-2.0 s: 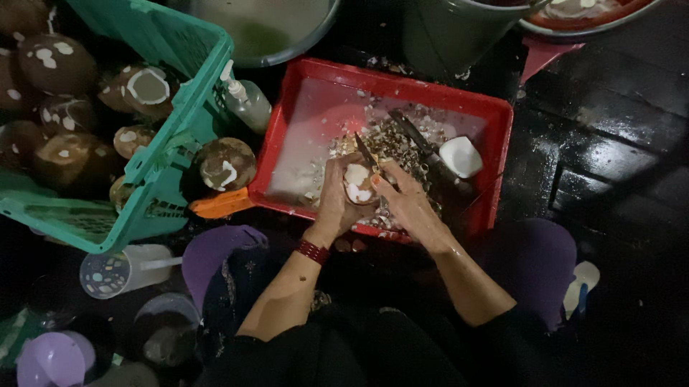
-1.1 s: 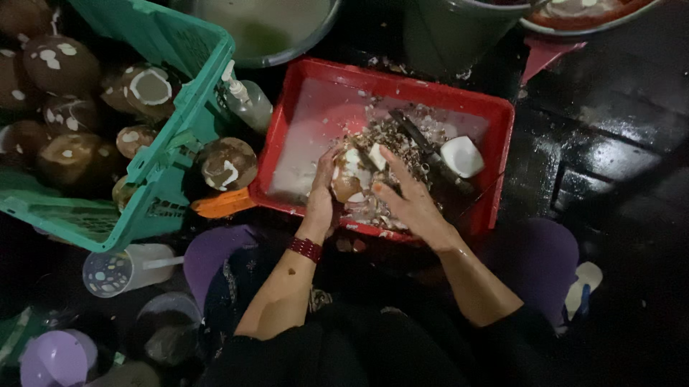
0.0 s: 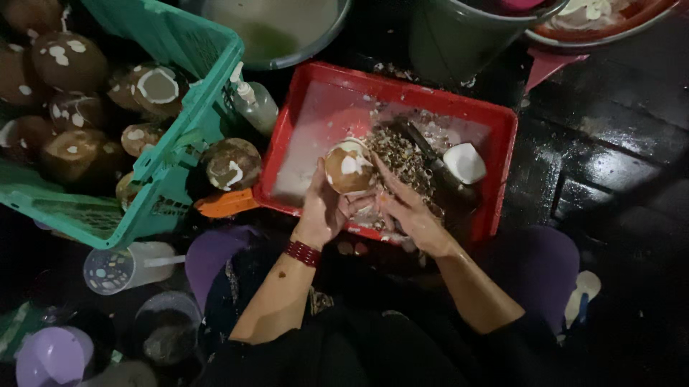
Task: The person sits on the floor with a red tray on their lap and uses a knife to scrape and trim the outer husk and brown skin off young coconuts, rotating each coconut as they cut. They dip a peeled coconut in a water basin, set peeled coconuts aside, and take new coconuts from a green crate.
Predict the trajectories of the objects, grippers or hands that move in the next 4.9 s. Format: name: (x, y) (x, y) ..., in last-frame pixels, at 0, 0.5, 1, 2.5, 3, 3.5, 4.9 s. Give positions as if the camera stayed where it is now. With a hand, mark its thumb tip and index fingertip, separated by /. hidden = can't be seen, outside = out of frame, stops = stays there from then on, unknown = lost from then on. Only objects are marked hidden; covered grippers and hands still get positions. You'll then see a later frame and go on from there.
partly peeled coconut: (350, 168) (355, 175) (352, 173) (355, 183) stops
dark-bladed paring knife: (379, 178) (386, 168) (387, 175) (362, 189) (363, 168) (358, 195) (362, 185)
left hand: (318, 159)/(355, 155) (324, 161)/(356, 156) (353, 178)/(340, 157) (339, 174)/(355, 161) (346, 180)/(340, 163) (323, 167)/(352, 159) (372, 210)/(357, 157)
right hand: (383, 198)/(378, 161) (396, 182)/(383, 185) (382, 196)/(383, 153) (367, 209)/(377, 160) (371, 195)/(371, 177) (366, 211)/(373, 163) (371, 210)/(379, 157)

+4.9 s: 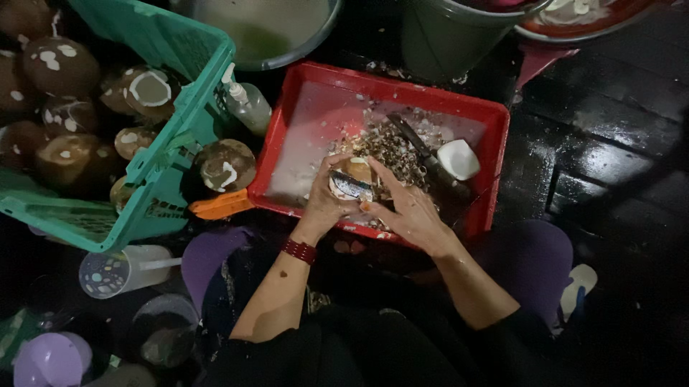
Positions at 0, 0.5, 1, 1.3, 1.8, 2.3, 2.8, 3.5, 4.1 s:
dark-bladed paring knife: (356, 184) (358, 173) (355, 185) (361, 177) (356, 170) (357, 180) (358, 183) (357, 172) (360, 175)
left hand: (367, 208)/(351, 156) (371, 214)/(350, 164) (374, 206)/(349, 160) (374, 211)/(348, 162) (374, 212)/(346, 162) (372, 207)/(347, 158) (374, 208)/(348, 159) (370, 209)/(349, 161) (368, 204)/(340, 149)
right hand: (366, 208)/(373, 155) (365, 200)/(374, 163) (365, 206)/(376, 163) (366, 195)/(378, 163) (369, 189)/(377, 174) (366, 200)/(374, 156) (367, 203)/(376, 158) (369, 193)/(380, 170) (372, 202)/(371, 168)

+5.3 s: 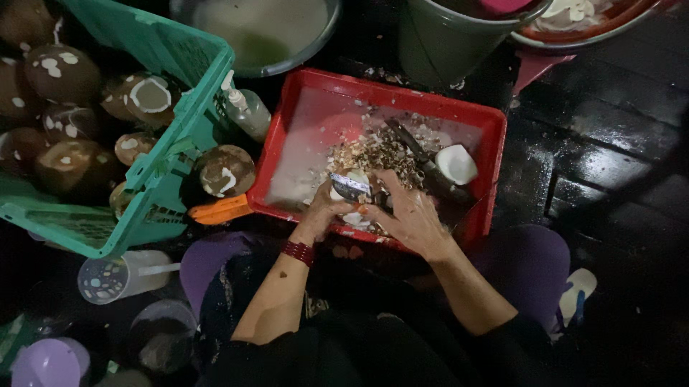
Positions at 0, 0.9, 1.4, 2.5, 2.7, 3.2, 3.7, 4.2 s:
partly peeled coconut: (350, 189) (352, 185) (355, 186) (350, 182) (346, 182) (347, 185) (330, 177) (340, 182)
dark-bladed paring knife: (356, 187) (356, 188) (360, 180) (372, 183) (393, 177) hidden hidden hidden
left hand: (355, 206)/(350, 175) (373, 214)/(347, 163) (377, 213)/(350, 168) (369, 205)/(345, 159) (366, 204)/(341, 158) (366, 206)/(339, 164) (350, 193)/(318, 159) (360, 200)/(332, 161)
right hand: (366, 207)/(377, 172) (364, 206)/(376, 172) (370, 200)/(381, 180) (371, 189)/(378, 157) (395, 184)/(403, 164) (426, 169)/(429, 141) (410, 213)/(411, 184) (393, 210)/(400, 180)

